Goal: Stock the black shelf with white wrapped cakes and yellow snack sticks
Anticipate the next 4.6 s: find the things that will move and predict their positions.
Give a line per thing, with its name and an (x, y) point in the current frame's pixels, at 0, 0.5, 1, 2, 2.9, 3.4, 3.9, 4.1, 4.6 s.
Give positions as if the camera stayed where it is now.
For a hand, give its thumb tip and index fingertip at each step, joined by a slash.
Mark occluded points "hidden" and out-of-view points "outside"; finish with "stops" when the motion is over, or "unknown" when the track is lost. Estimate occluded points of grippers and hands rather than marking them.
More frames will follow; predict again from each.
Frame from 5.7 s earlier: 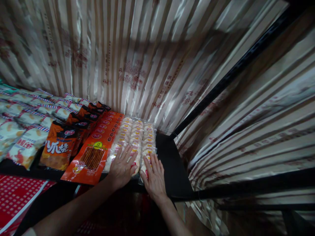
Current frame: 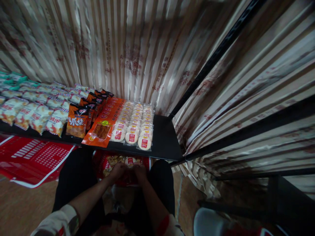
round white wrapped cake with red label: (130, 161) (130, 163) (131, 166) (125, 166) (124, 174) (123, 162) (123, 152) (125, 149) (128, 145)
left hand: (127, 167)/(126, 172) (126, 168)/(128, 171) (127, 167)/(125, 167) (120, 167)/(122, 161) (121, 170)/(128, 162) (118, 158)/(123, 147) (121, 157)/(124, 149) (123, 156)/(128, 148) (127, 153)/(131, 145)
right hand: (132, 164)/(132, 166) (133, 168)/(133, 160) (129, 171)/(130, 163) (119, 176)/(122, 165) unknown

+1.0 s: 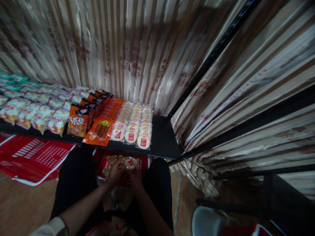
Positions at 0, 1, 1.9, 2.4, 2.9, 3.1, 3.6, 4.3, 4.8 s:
round white wrapped cake with red label: (130, 165) (124, 165) (124, 171) (123, 160) (123, 151) (125, 148) (129, 144) (129, 143) (130, 142)
left hand: (127, 166)/(125, 165) (120, 166)/(122, 160) (120, 168)/(127, 161) (118, 156)/(123, 146) (120, 155)/(124, 147) (123, 155)/(127, 147) (126, 151)/(130, 144) (127, 148)/(130, 141) (128, 148)/(131, 142)
right hand: (128, 169)/(130, 162) (119, 174)/(122, 164) unknown

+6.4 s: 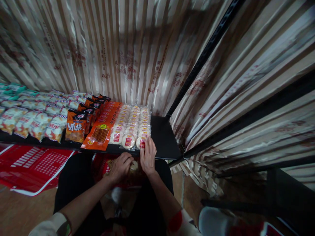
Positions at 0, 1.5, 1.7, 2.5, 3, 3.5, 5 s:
round white wrapped cake with red label: (133, 167) hidden hidden (124, 169) (125, 171) (130, 174) (127, 166)
left hand: (128, 161)/(133, 159) (127, 169)/(129, 163) (126, 169)/(129, 164) (121, 161)/(122, 163) (123, 164)/(124, 165) (128, 175)/(129, 172) unknown
right hand: (142, 149)/(144, 141) (131, 170)/(127, 168) (130, 174)/(127, 173) (132, 171)/(129, 171) (134, 167)/(132, 167) (136, 162)/(135, 164) (132, 164)/(132, 164)

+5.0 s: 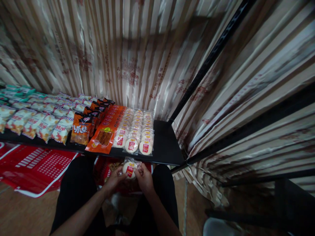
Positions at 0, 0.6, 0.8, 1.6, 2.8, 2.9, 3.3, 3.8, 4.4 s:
round white wrapped cake with red label: (130, 170) (136, 164) (141, 161) (145, 155) (146, 151) stops
right hand: (135, 168)/(134, 168) (142, 162)/(142, 159) (145, 162)/(147, 156) (149, 155)/(151, 150) (150, 151)/(152, 148) (150, 151)/(152, 148) (149, 153)/(148, 144) (146, 154)/(146, 145) (144, 153)/(146, 143)

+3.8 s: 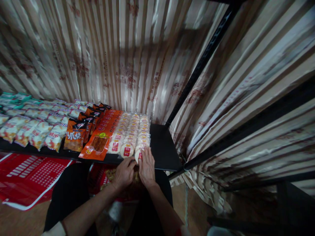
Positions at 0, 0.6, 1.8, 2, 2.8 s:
left hand: (131, 168)/(138, 162) (129, 150)/(132, 141) stops

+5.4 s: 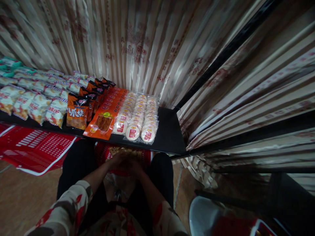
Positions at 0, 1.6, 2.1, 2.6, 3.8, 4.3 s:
left hand: (127, 156)/(130, 154) (134, 167)/(135, 167) unknown
right hand: (128, 165)/(123, 161) (129, 168)/(126, 164) (133, 175)/(131, 176) (130, 173)/(128, 173) (158, 167)/(159, 156) (157, 165)/(158, 155)

